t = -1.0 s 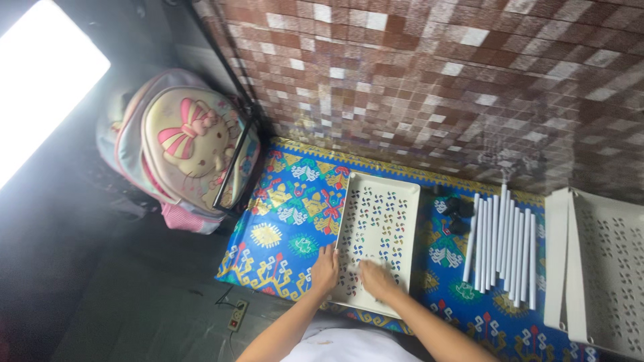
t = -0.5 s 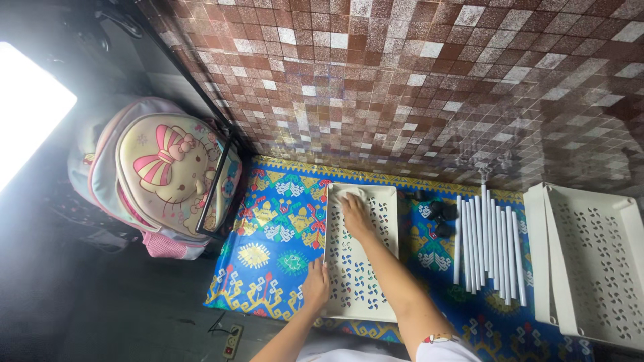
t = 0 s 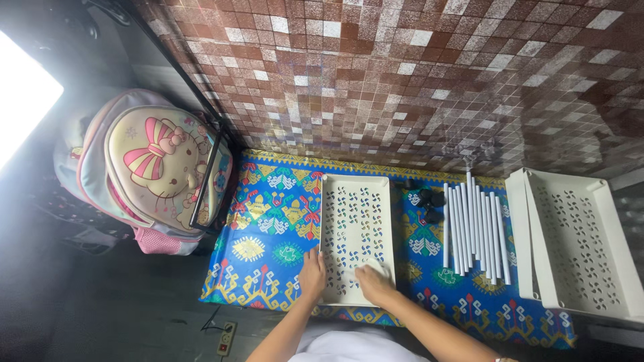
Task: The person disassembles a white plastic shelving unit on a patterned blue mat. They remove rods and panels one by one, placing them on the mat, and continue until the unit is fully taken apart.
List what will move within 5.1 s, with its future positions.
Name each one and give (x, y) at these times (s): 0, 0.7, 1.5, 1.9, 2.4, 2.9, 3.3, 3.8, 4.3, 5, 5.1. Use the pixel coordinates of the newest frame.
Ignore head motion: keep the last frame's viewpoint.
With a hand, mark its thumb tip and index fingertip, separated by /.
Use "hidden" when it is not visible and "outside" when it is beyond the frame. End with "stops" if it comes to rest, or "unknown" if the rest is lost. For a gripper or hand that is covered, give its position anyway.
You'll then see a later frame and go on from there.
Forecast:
white perforated plastic tray: (356, 239) (356, 238) (359, 241) (359, 242) (357, 241) (360, 244) (357, 243) (339, 238) (350, 257) (352, 255) (353, 254)
white wiping cloth: (374, 268) (337, 268) (361, 283) (356, 207) (354, 197) (368, 274) (363, 251) (420, 233) (378, 178) (338, 258) (334, 277)
left hand: (321, 252)/(319, 244) (318, 251)/(316, 243) (320, 251)/(317, 246) (321, 251)/(319, 246) (320, 250)/(319, 246) (334, 266)/(327, 251) (357, 312)/(349, 304) (332, 278)/(339, 271) (303, 293)/(317, 280) (307, 310)/(321, 307) (302, 310)/(316, 304)
right hand: (362, 269)/(356, 264) (327, 283)/(326, 279) (360, 293)/(361, 291) (344, 218)/(350, 196) (341, 204)/(355, 183) (362, 291)/(363, 263) (367, 259)/(367, 239) (414, 256)/(406, 240) (367, 206)/(376, 181) (362, 261)/(348, 246) (355, 277)/(341, 263)

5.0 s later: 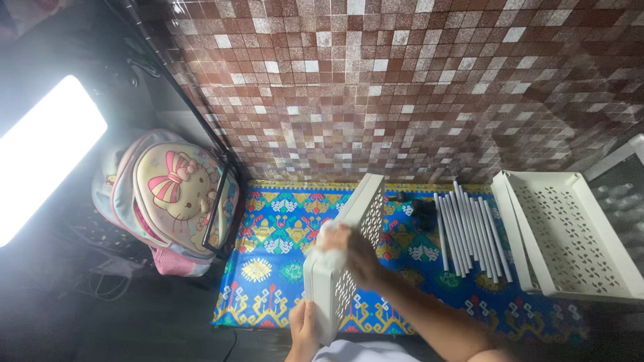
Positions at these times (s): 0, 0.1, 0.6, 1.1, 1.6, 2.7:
white perforated plastic tray: (347, 251) (348, 250) (329, 229) (293, 208) (324, 214) (306, 241)
white wiping cloth: (329, 244) (325, 257) (323, 271) (322, 283) (283, 274) (362, 190)
left hand: (310, 304)/(323, 302) (306, 305)/(319, 301) (281, 302)/(293, 286) (269, 267)/(284, 246) (276, 273)/(293, 250) (257, 290)/(272, 269)
right hand: (350, 243)/(337, 233) (342, 255)/(330, 246) (394, 174)/(388, 187) (333, 288)/(322, 276) (297, 285)/(288, 253) (363, 204)/(366, 188)

